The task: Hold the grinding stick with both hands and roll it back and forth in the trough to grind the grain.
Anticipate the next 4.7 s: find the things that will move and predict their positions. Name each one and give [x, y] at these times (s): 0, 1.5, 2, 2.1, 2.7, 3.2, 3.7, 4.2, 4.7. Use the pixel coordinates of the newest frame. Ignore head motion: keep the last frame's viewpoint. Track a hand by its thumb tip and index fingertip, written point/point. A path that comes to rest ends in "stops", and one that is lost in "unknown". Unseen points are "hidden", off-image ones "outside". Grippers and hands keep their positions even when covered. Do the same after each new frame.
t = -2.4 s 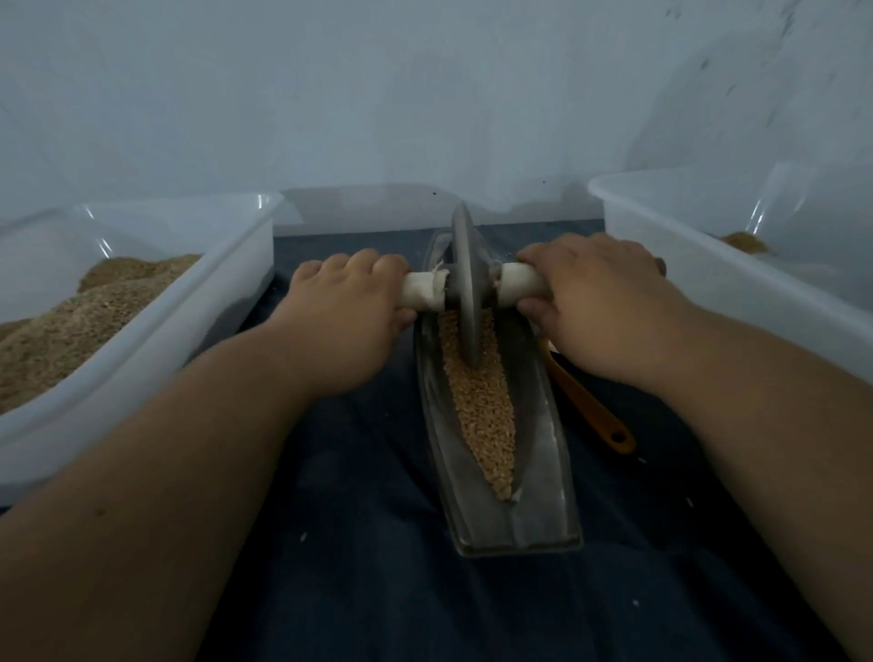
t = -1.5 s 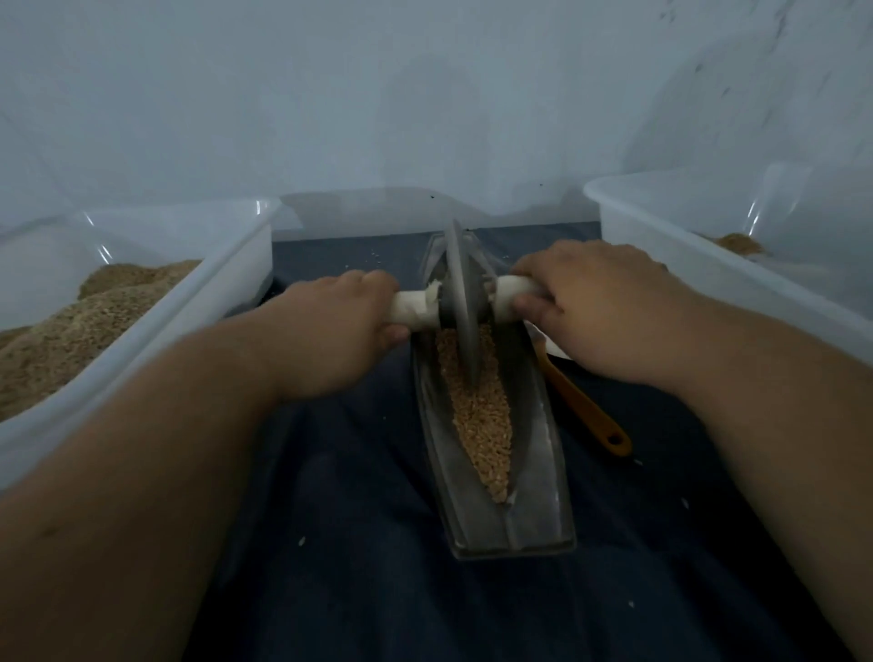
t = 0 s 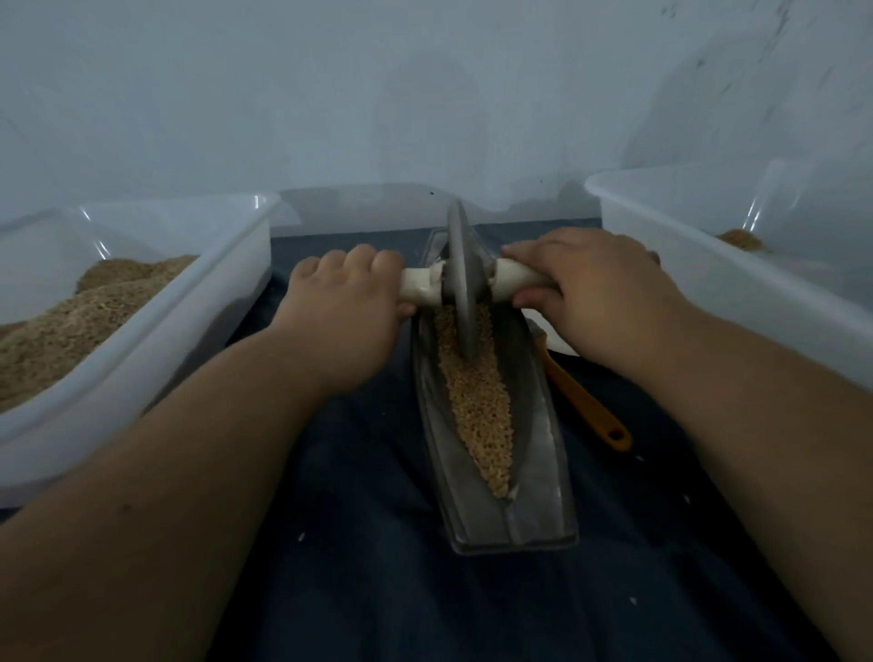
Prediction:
metal grinding wheel with white handles: [462, 281] [469, 306] [469, 319] [470, 330] [465, 286] [474, 332] [464, 299] [468, 299] [472, 331]
left hand: [412, 299]/[390, 273] [418, 316]/[392, 315] [414, 338]/[386, 333] [413, 349]/[386, 343] [419, 301]/[401, 269] [417, 349]/[389, 343] [420, 316]/[393, 305] [417, 310]/[397, 300] [417, 348]/[391, 341]
right hand: [512, 290]/[501, 251] [516, 316]/[505, 300] [510, 326]/[495, 302] [520, 340]/[501, 323] [503, 302]/[492, 265] [530, 338]/[507, 323] [505, 309]/[485, 267] [512, 309]/[489, 274] [530, 329]/[502, 312]

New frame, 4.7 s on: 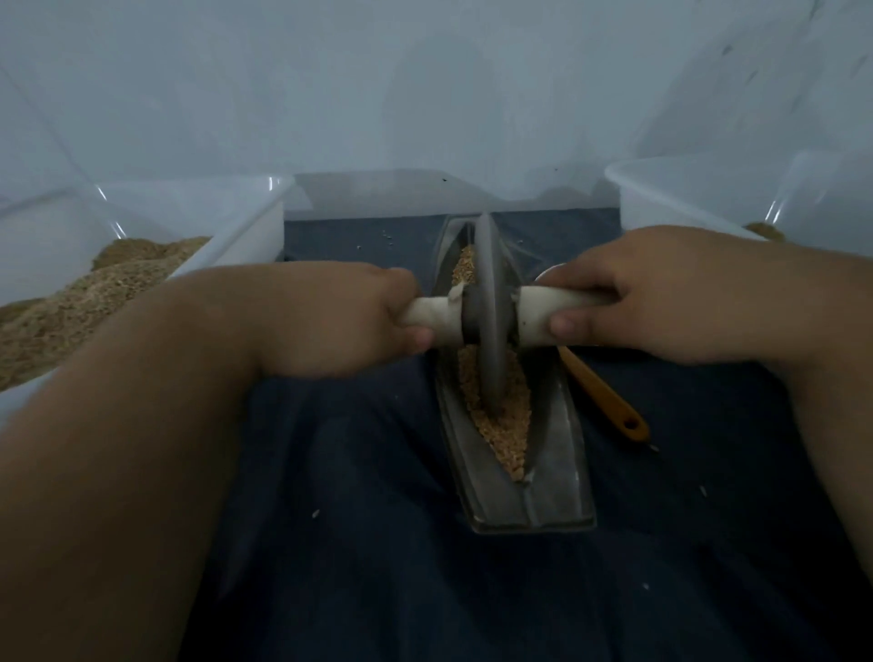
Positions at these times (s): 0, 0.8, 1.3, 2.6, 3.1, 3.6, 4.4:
metal grinding wheel with white handles: [488, 315] [485, 308] [483, 270] [488, 272] [478, 261] [487, 301] [480, 268]
left hand: [432, 331]/[405, 324] [436, 326]/[409, 317] [436, 285]/[416, 254] [406, 281]/[394, 270] [395, 273]/[400, 242] [422, 314]/[391, 316] [419, 298]/[400, 254]
right hand: [547, 314]/[519, 298] [537, 313]/[507, 282] [527, 279]/[514, 237] [560, 280]/[533, 240] [557, 270]/[533, 206] [552, 308]/[537, 290] [541, 283]/[531, 249]

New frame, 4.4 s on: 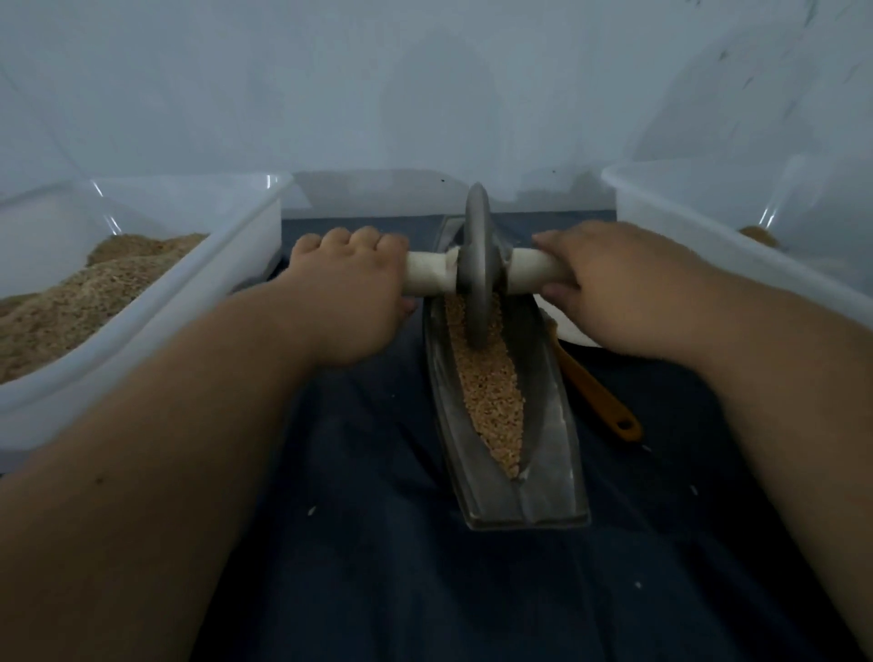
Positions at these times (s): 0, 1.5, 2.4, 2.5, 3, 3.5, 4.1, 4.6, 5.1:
metal grinding wheel with white handles: [477, 269] [482, 249] [476, 242] [473, 244] [489, 310] [482, 252] [481, 261] [490, 305] [471, 242]
left hand: [416, 298]/[398, 254] [391, 263]/[393, 188] [379, 274]/[387, 188] [387, 278]/[384, 193] [398, 331]/[391, 319] [403, 278]/[403, 204] [380, 270]/[411, 217] [398, 322]/[413, 294] [391, 258]/[392, 202]
right hand: [538, 285]/[528, 250] [572, 272]/[575, 183] [578, 267]/[570, 179] [562, 270]/[566, 179] [579, 315]/[547, 288] [554, 287]/[557, 209] [601, 294]/[565, 223] [583, 318]/[581, 292] [585, 273]/[566, 171]

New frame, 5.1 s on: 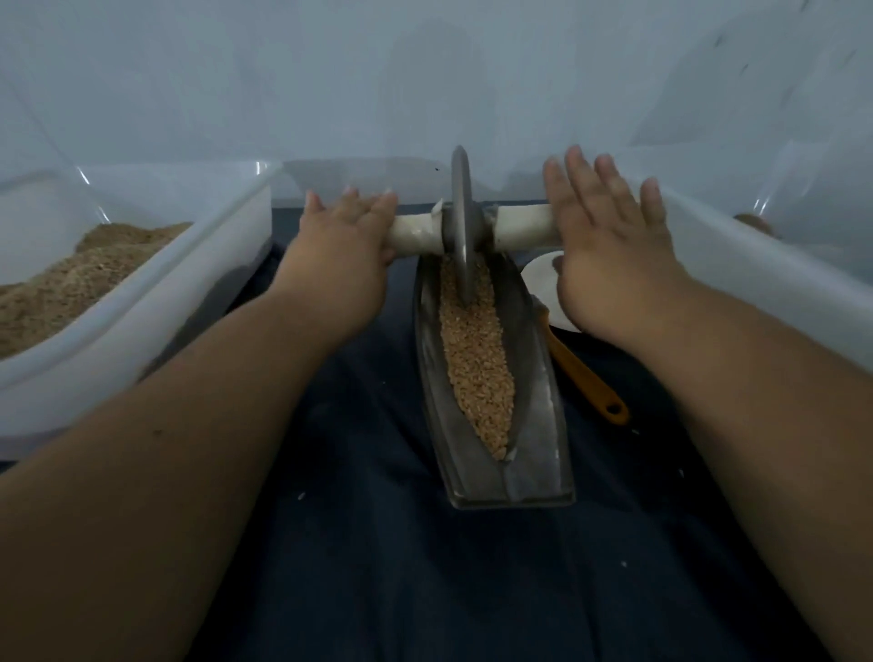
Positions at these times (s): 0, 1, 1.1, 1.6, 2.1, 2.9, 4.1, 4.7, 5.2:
metal grinding wheel with white handles: [462, 228] [470, 230] [468, 237] [472, 284] [467, 275] [471, 265] [491, 314] [473, 250] [484, 316]
left hand: [382, 245]/[382, 188] [393, 265]/[383, 170] [394, 270]/[383, 194] [401, 314]/[398, 291] [393, 314]/[387, 271] [390, 287]/[386, 253] [377, 348]/[382, 305] [394, 286]/[393, 224] [383, 346]/[384, 318]
right hand: [576, 259]/[557, 155] [560, 263]/[566, 165] [544, 270]/[556, 180] [543, 291]/[516, 254] [533, 298]/[540, 268] [552, 282]/[549, 261] [583, 358]/[583, 322] [546, 282]/[547, 246] [579, 338]/[572, 314]

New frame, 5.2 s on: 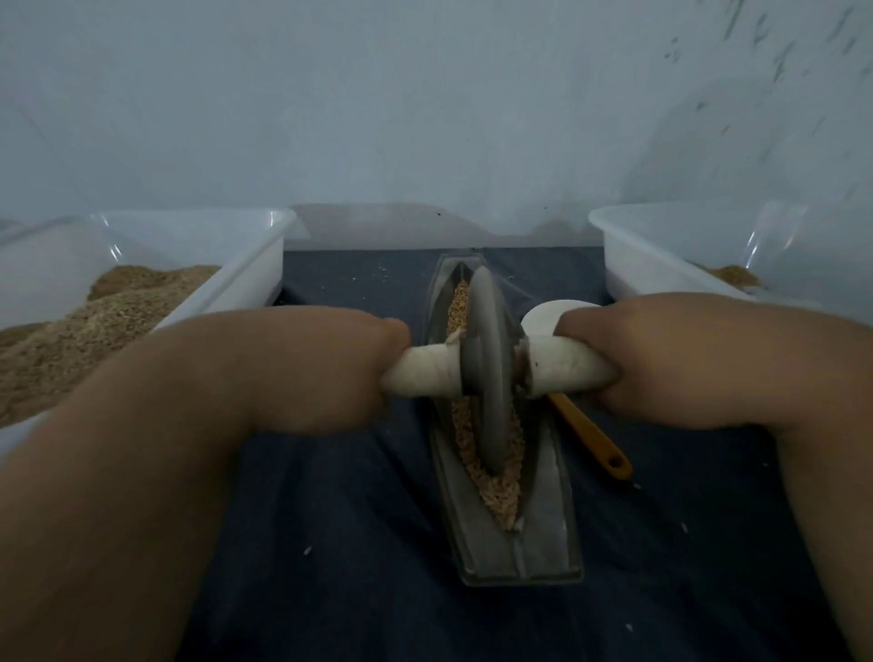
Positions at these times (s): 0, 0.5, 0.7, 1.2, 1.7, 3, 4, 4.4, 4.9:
metal grinding wheel with white handles: [488, 369] [482, 315] [489, 368] [478, 306] [497, 382] [474, 313] [471, 307] [488, 371] [468, 307]
left hand: [390, 395]/[392, 368] [413, 344]/[403, 299] [398, 416]/[391, 372] [418, 329]/[409, 283] [402, 430]/[402, 383] [417, 328]/[405, 296] [407, 330]/[401, 286] [381, 408]/[383, 375] [397, 348]/[402, 292]
right hand: [579, 391]/[572, 368] [542, 343]/[552, 318] [578, 405]/[589, 373] [553, 330]/[546, 302] [590, 422]/[597, 399] [542, 332]/[531, 293] [546, 328]/[525, 287] [560, 413]/[509, 354] [519, 319]/[513, 244]

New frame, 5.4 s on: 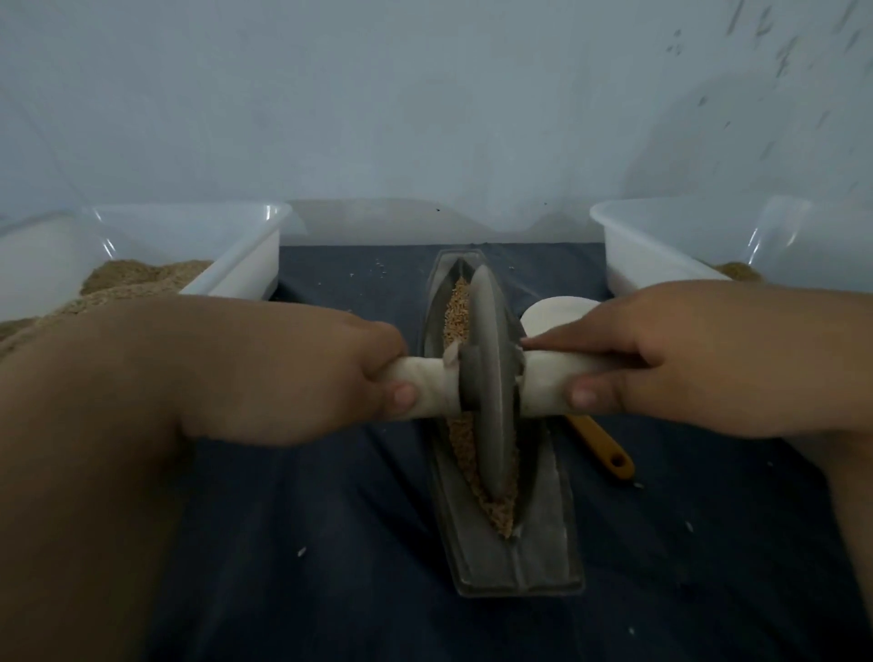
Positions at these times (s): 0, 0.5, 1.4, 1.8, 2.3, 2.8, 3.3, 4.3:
metal grinding wheel with white handles: [490, 381] [468, 301] [469, 300] [487, 378] [471, 278] [486, 377] [474, 274] [474, 280]
left hand: [416, 388]/[390, 392] [415, 314]/[403, 281] [417, 317]/[395, 289] [437, 384]/[382, 403] [402, 325]/[401, 232] [398, 401]/[388, 390] [390, 312]/[393, 221] [401, 300]/[398, 213]
right hand: [589, 392]/[499, 340] [511, 311]/[506, 251] [517, 312]/[515, 254] [592, 368]/[530, 370] [538, 290]/[542, 226] [579, 388]/[511, 346] [551, 301]/[555, 220] [573, 316]/[556, 213]

